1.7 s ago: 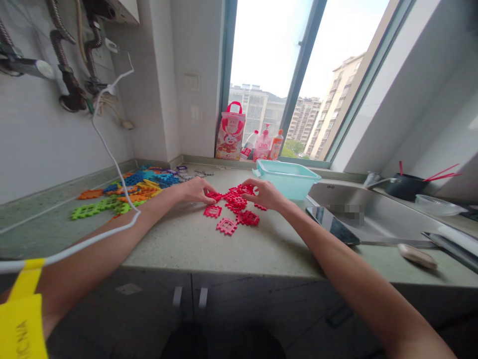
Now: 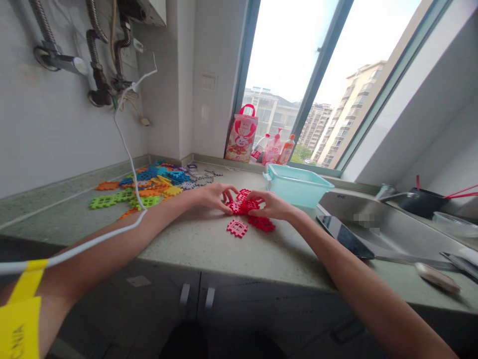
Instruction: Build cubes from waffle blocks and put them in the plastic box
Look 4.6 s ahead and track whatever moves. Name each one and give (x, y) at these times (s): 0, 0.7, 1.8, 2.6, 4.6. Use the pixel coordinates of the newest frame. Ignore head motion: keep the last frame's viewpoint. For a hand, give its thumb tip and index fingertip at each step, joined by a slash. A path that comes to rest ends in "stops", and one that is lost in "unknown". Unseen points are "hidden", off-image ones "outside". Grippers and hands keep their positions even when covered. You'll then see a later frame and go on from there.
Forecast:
stack of red waffle blocks: (235, 207) (241, 205) (236, 202) (235, 202) (230, 198)
left hand: (231, 215)/(238, 196) (236, 217)/(243, 191) (239, 212)/(245, 190) (238, 212)/(246, 187) (231, 209)/(238, 182)
right hand: (250, 212)/(246, 204) (244, 211)/(241, 201) (266, 204)/(263, 204) (240, 201)/(235, 197) (308, 160)/(301, 151)

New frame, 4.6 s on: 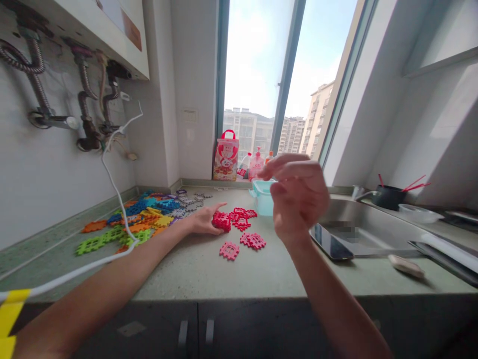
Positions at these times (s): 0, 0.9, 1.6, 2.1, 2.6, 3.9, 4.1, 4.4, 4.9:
red waffle block: hidden hidden hidden hidden hidden (252, 215) (250, 205) (228, 214) hidden
left hand: (222, 232)/(227, 204) (221, 232)/(228, 205) (220, 233)/(227, 205) (220, 232)/(228, 204) (216, 237)/(216, 219) (224, 234)/(209, 235) stops
right hand: (271, 190)/(265, 184) (269, 224)/(266, 202) unknown

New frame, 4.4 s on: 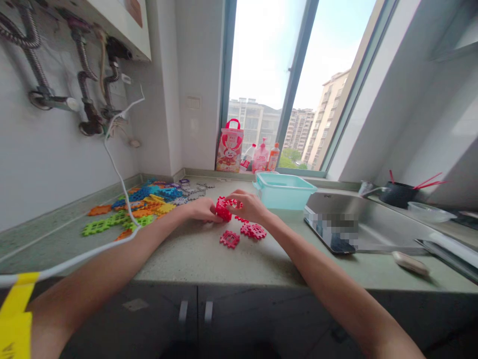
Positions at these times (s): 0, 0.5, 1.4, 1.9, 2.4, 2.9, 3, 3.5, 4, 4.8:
red waffle block pair: (253, 230) (253, 230) (253, 230) (253, 230) (253, 230) (253, 230) (253, 230) (253, 230) (253, 231) (254, 194)
bunch of red waffle frames: (240, 203) (240, 203) (245, 200) (226, 202) stops
left hand: (224, 222)/(213, 223) (224, 223)/(213, 223) (225, 222)/(212, 222) (221, 224)/(212, 221) (214, 224)/(202, 218) stops
right hand: (229, 208)/(225, 202) (240, 214)/(243, 212) (247, 207)/(247, 195) (227, 204)/(221, 201) (244, 190)/(238, 188) (241, 205)/(243, 205) (240, 199)/(242, 198) (224, 202)/(226, 197) (255, 238)/(258, 225) (250, 203)/(248, 194)

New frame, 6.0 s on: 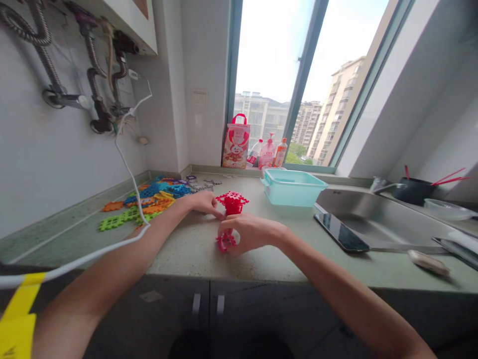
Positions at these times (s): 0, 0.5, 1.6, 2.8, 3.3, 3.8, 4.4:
red waffle block: (226, 240) (237, 192) hidden hidden hidden hidden hidden
bunch of red waffle frames: (232, 197) (232, 197) (226, 200) (239, 177) (286, 177) (279, 198) (279, 198)
right hand: (232, 252)/(222, 241) (239, 198)/(234, 190) (231, 213)/(213, 193) (241, 189)/(234, 177) (273, 171)/(281, 168) unknown

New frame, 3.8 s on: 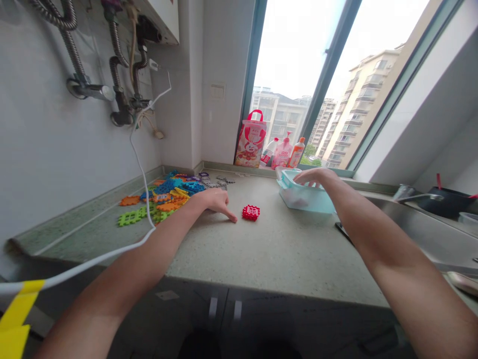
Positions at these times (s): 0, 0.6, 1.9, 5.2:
left hand: (233, 221)/(219, 212) (235, 221)/(219, 211) (238, 218)/(219, 212) (226, 346)/(241, 318)

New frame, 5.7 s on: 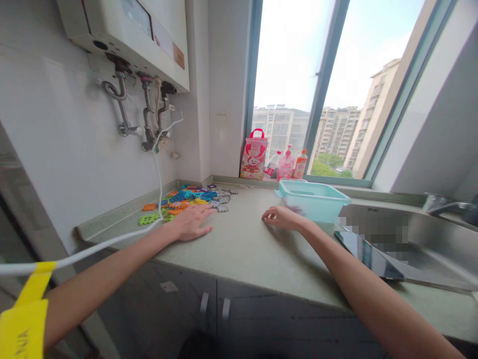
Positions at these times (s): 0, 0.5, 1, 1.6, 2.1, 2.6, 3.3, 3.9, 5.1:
grey waffle block: (222, 208) (222, 208) (222, 208) (222, 208) (222, 208) (222, 208) (222, 208) (222, 208) (244, 226)
left hand: (212, 227)/(217, 211) (234, 206)/(224, 200) (219, 199)/(226, 195) (222, 205)/(226, 199) (212, 196)/(217, 190) (210, 199)/(209, 192) (205, 200)/(201, 195) (231, 192)/(223, 188) unknown
right hand: (267, 221)/(263, 221) (267, 221)/(263, 220) (267, 221)/(262, 220) (267, 221)/(263, 220) (267, 221)/(262, 220) (267, 221)/(263, 220) (267, 221)/(262, 220) (266, 220)/(262, 218) (243, 232)/(243, 208)

